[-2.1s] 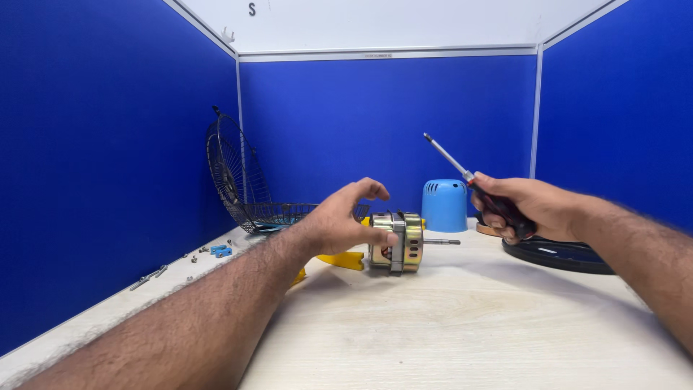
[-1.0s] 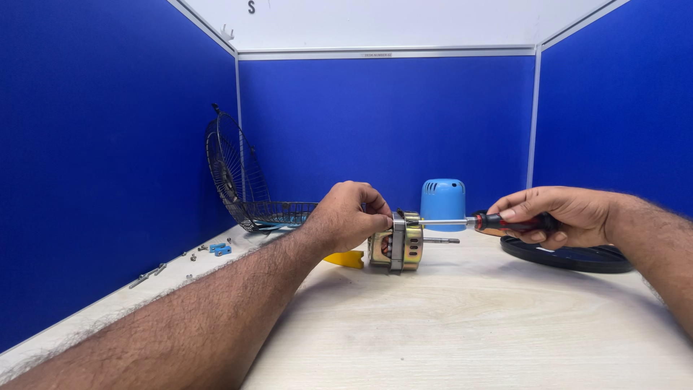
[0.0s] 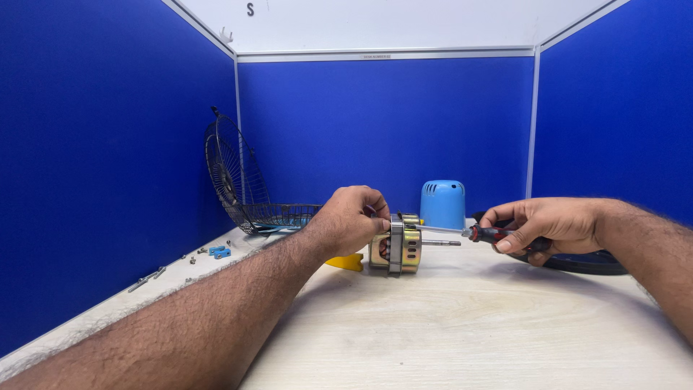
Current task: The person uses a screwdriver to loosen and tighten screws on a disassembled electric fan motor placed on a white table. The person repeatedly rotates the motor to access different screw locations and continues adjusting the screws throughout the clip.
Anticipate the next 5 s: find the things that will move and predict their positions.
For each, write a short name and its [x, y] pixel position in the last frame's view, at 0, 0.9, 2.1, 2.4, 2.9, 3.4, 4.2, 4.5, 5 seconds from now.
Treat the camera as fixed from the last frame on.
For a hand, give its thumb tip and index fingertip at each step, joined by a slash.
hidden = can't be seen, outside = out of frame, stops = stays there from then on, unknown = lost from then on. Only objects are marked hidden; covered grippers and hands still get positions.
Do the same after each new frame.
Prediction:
left hand: [387, 221]/[385, 227] [379, 218]/[378, 225] [372, 217]/[377, 225] [373, 217]/[378, 225] [374, 218]/[379, 222] [377, 206]/[379, 218] [380, 217]/[382, 220] [366, 211]/[378, 218] [372, 210]/[378, 218]
right hand: [488, 244]/[482, 240] [493, 209]/[500, 241] [499, 207]/[499, 238] [491, 239]/[489, 250] [498, 209]/[494, 232] [498, 220]/[482, 226] [494, 215]/[492, 237] [490, 211]/[497, 239] [489, 212]/[498, 237]

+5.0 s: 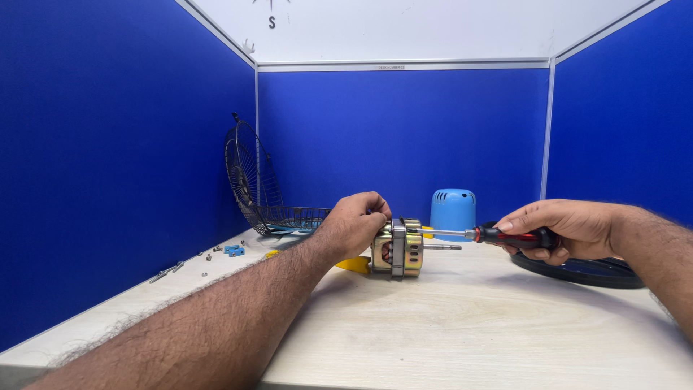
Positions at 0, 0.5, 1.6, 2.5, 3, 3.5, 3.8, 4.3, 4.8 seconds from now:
right hand: [497, 220]/[506, 245] [498, 220]/[504, 245] [499, 227]/[496, 243] [501, 214]/[510, 241] [499, 225]/[502, 245] [504, 215]/[498, 232] [504, 212]/[506, 233] [505, 220]/[514, 240] [504, 202]/[500, 238]

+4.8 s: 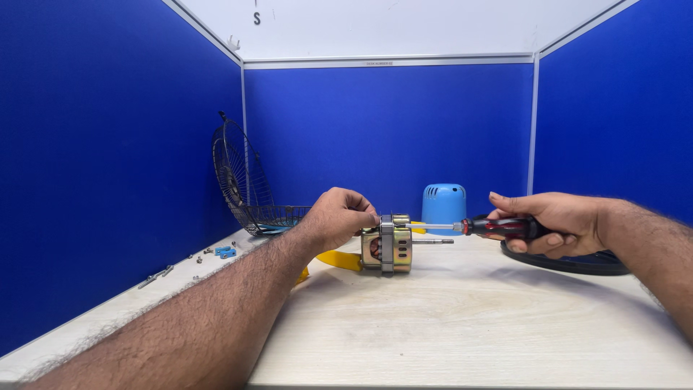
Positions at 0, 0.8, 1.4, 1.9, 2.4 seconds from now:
right hand: [494, 195]/[492, 230] [496, 217]/[486, 220] [485, 223]/[481, 223] [484, 219]/[483, 226] [486, 212]/[484, 221]

